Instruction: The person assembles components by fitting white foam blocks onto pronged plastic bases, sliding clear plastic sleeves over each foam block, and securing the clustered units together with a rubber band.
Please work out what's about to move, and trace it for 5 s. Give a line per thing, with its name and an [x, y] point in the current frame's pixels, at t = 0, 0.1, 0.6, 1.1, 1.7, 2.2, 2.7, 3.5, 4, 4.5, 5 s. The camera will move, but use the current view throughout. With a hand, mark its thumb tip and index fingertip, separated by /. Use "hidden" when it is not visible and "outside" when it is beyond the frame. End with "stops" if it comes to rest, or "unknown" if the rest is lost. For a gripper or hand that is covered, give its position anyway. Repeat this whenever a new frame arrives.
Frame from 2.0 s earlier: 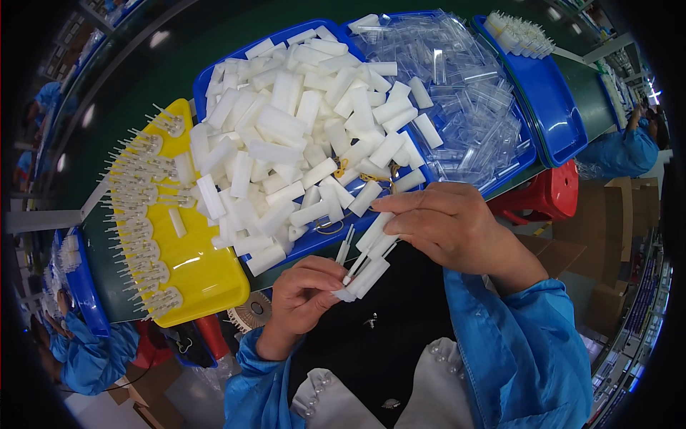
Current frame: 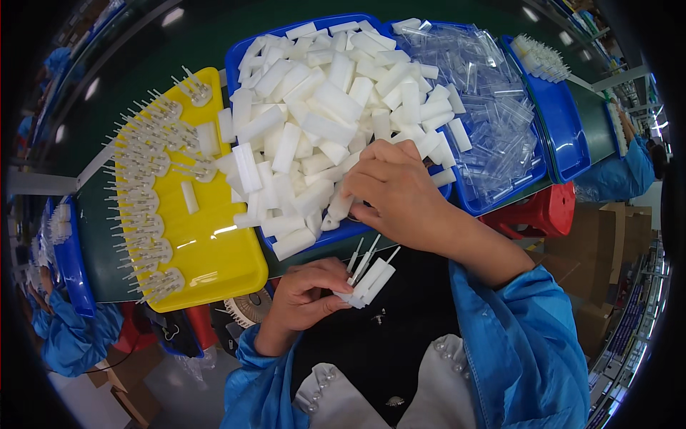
white pronged plastic base: [356, 290] [358, 290] [362, 286] [378, 277] [384, 274] [385, 275] [392, 276] [385, 284] [382, 282] [367, 297] [351, 294]
white foam block: [374, 280] [376, 279] [378, 273] [394, 268] [401, 268] [402, 267] [410, 268] hidden hidden hidden hidden
white foam block: [342, 202] [341, 203] [380, 205] [418, 212] [422, 228] [419, 230] [410, 249] [403, 270] [399, 272] [380, 286] [367, 284]
left hand: [348, 308]/[347, 293] [351, 304]/[350, 289] [358, 304]/[365, 294] [368, 297]/[380, 292] [379, 294]/[387, 284] [381, 293]/[387, 279] [386, 290]/[397, 279] [380, 295]/[378, 275] [381, 295]/[380, 263] [357, 319]/[357, 303] [344, 312]/[345, 296]
right hand: [357, 210]/[351, 194] [360, 207]/[351, 196] [402, 205]/[399, 195] [437, 209]/[437, 202] [438, 230]/[446, 220] [443, 232]/[444, 225] [429, 244]/[437, 240] [420, 278]/[429, 262] [414, 277]/[412, 269] [336, 218]/[318, 194] [336, 202]/[328, 190]

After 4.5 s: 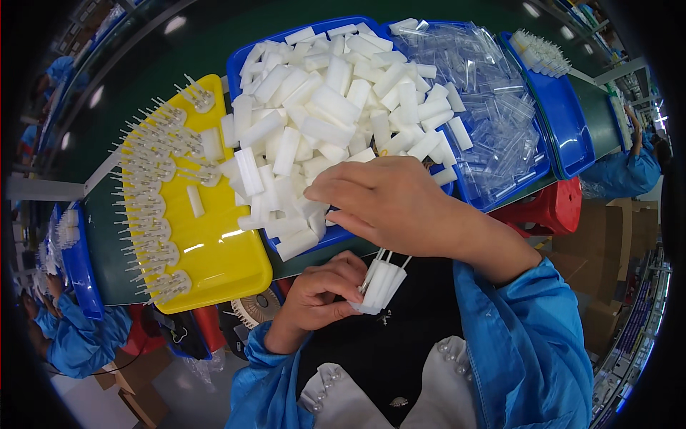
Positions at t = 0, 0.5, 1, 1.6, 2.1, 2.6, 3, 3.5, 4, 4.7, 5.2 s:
white pronged plastic base: [370, 296] [354, 293] [381, 281] [401, 270] [404, 271] [396, 268] [390, 288] [378, 290] [384, 288] [399, 268] [399, 274]
white foam block: [383, 285] [370, 284] [398, 272] [417, 263] hidden hidden hidden hidden hidden hidden hidden
white foam block: hidden [317, 200] [431, 204] [433, 220] [422, 245] [413, 254] [406, 275] [394, 283] [402, 282] [414, 262] [415, 270]
white foam block: hidden hidden hidden hidden hidden hidden hidden [332, 142] [407, 166] [431, 207] [429, 224]
left hand: [360, 318]/[360, 303] [348, 311]/[348, 296] [381, 306]/[383, 288] [399, 295]/[407, 282] [401, 296]/[410, 284] [394, 286]/[391, 257] [378, 308]/[380, 284] [368, 314]/[371, 295] [377, 312]/[381, 294] [398, 293]/[403, 280] [396, 302]/[400, 287]
right hand: [338, 219]/[320, 195] [338, 203]/[330, 191] [439, 206]/[444, 198] [456, 228]/[451, 219] [446, 254]/[448, 244] [433, 260]/[437, 251] [417, 259]/[419, 239] [332, 154]/[340, 128] [416, 178]/[418, 166] [455, 224]/[448, 210] [462, 239]/[462, 227]

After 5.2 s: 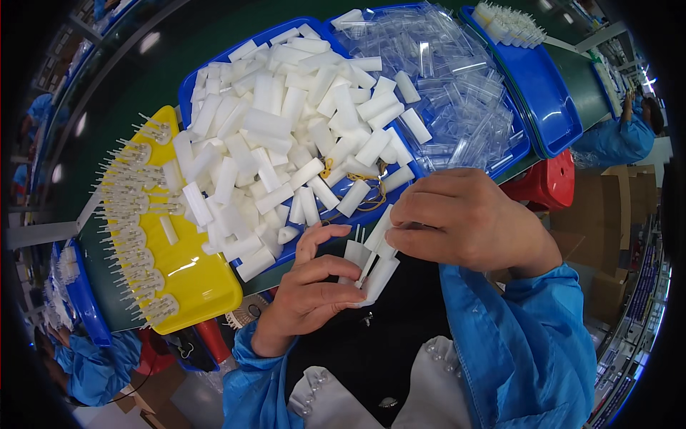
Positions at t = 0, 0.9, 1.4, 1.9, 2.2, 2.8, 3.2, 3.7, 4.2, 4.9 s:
white pronged plastic base: [362, 283] [366, 278] [369, 274] [375, 277] [377, 276] [377, 277] [363, 256] [363, 250] [368, 244] [368, 230]
white foam block: [379, 278] [384, 274] [385, 270] [392, 271] [395, 272] [397, 272] hidden hidden hidden hidden
white foam block: [383, 233] [388, 224] [390, 225] [391, 236] [388, 241] [382, 251] [385, 238] [379, 246] [381, 249] [368, 242]
left hand: [362, 311]/[363, 296] [366, 307]/[367, 294] [365, 303]/[367, 291] [372, 302]/[375, 292] [372, 302]/[376, 292] [375, 303]/[379, 292] [358, 290]/[358, 232] [369, 276]/[367, 228] [379, 262]/[372, 236] [378, 247]/[378, 226]
right hand: [422, 244]/[419, 233] [418, 227]/[404, 234] [418, 228]/[407, 229] [418, 230]/[405, 230] [421, 243]/[407, 238] [420, 253]/[416, 241] [413, 243]/[413, 235] [396, 251]/[408, 241] [402, 255]/[403, 233] [423, 181]/[427, 152]

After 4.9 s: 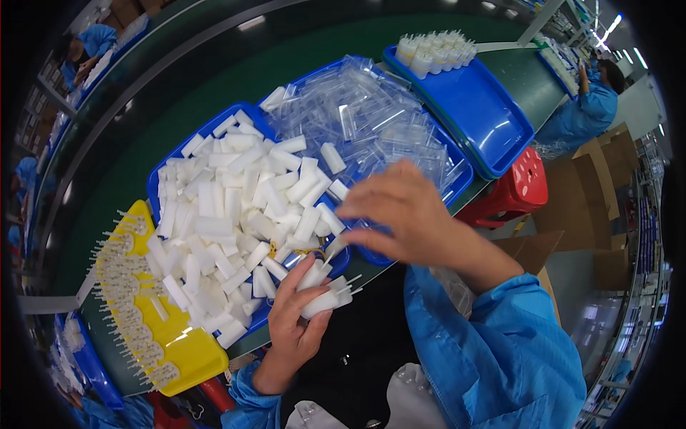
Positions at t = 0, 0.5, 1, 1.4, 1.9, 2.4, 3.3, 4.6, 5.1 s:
white pronged plastic base: [318, 294] [308, 297] [303, 300] [302, 293] [297, 291] [296, 294] [294, 293] [298, 302] [302, 314]
white foam block: [320, 305] [304, 306] [300, 309] [304, 303] [299, 298] [298, 300] [301, 296] [310, 308] [322, 321]
clear plastic sleeve: hidden hidden [349, 116] [337, 244] [325, 264] [321, 277] [310, 287] [328, 297] [324, 320]
left hand: [331, 307]/[326, 290] [316, 310]/[308, 293] [312, 313]/[304, 291] [316, 304]/[311, 286] [314, 302]/[306, 282] [312, 300]/[304, 283] [299, 296]/[301, 287] [332, 329]/[287, 275] [331, 391]/[250, 302]
right hand: [350, 249]/[347, 224] [345, 157]/[342, 153] [358, 154]/[342, 148] [347, 250]/[327, 202] [338, 269]/[318, 230] [336, 277]/[325, 253] [334, 287]/[328, 267] [339, 301]/[330, 278] [341, 328]/[329, 308]

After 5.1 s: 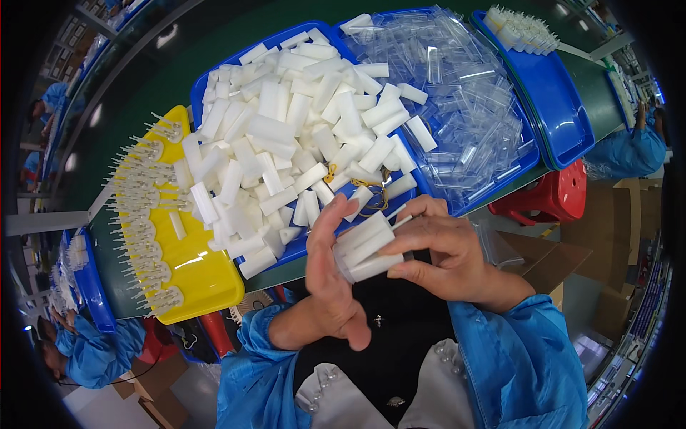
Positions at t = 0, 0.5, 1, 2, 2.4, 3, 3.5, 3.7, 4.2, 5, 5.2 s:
white pronged plastic base: [355, 253] [368, 247] [376, 244] [359, 238] [355, 234] [353, 235] [352, 236] [352, 236] [352, 238] [352, 233] [348, 232]
clear plastic sleeve: hidden hidden hidden hidden [454, 113] [396, 205] [400, 213] [399, 206] [398, 212] [385, 224] [381, 223]
left hand: [365, 349]/[301, 226] [390, 273]/[374, 231] [402, 262]/[391, 228] [366, 249]/[362, 229] [362, 246]/[358, 225] [362, 248]/[363, 224] [363, 249]/[365, 225] [363, 249]/[362, 226] [359, 249]/[359, 227] [363, 248]/[359, 227] [363, 243]/[358, 225]
right hand: [388, 278]/[384, 253] [397, 261]/[404, 229] [403, 242]/[407, 230] [475, 139]/[475, 119] [458, 126]/[459, 109] [418, 201]/[413, 192] [414, 218]/[401, 192] [420, 203]/[412, 183] [413, 212]/[403, 186] [407, 218]/[398, 195] [405, 220]/[398, 200]

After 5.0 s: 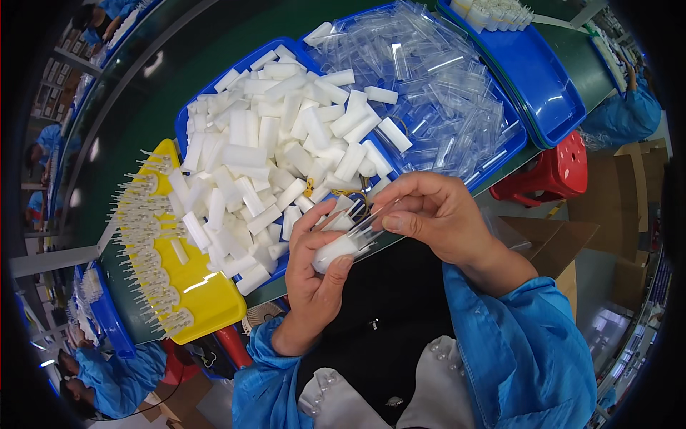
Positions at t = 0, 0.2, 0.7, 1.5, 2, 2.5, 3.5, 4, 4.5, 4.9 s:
white pronged plastic base: [336, 242] [332, 242] [334, 241] [334, 246] [336, 257] [335, 269] [353, 247] [358, 248] [350, 245] [347, 237]
clear plastic sleeve: [366, 231] [362, 230] [358, 235] [363, 242] [369, 250] [357, 277] hidden hidden hidden hidden
left hand: [348, 255]/[342, 236] [347, 250]/[342, 234] [339, 247]/[342, 238] [361, 253]/[346, 239] [383, 279]/[334, 226] [405, 319]/[294, 250] [368, 261]/[358, 234] [374, 266]/[366, 241] [359, 258]/[355, 238] [357, 252]/[352, 231]
right hand: [386, 222]/[376, 200] [385, 224]/[377, 204] [381, 229]/[376, 209] [388, 233]/[381, 210] [387, 252]/[385, 228] [374, 284]/[375, 263] [377, 258]/[376, 232] [379, 269]/[376, 250] [426, 100]/[426, 74] [422, 85]/[420, 69]

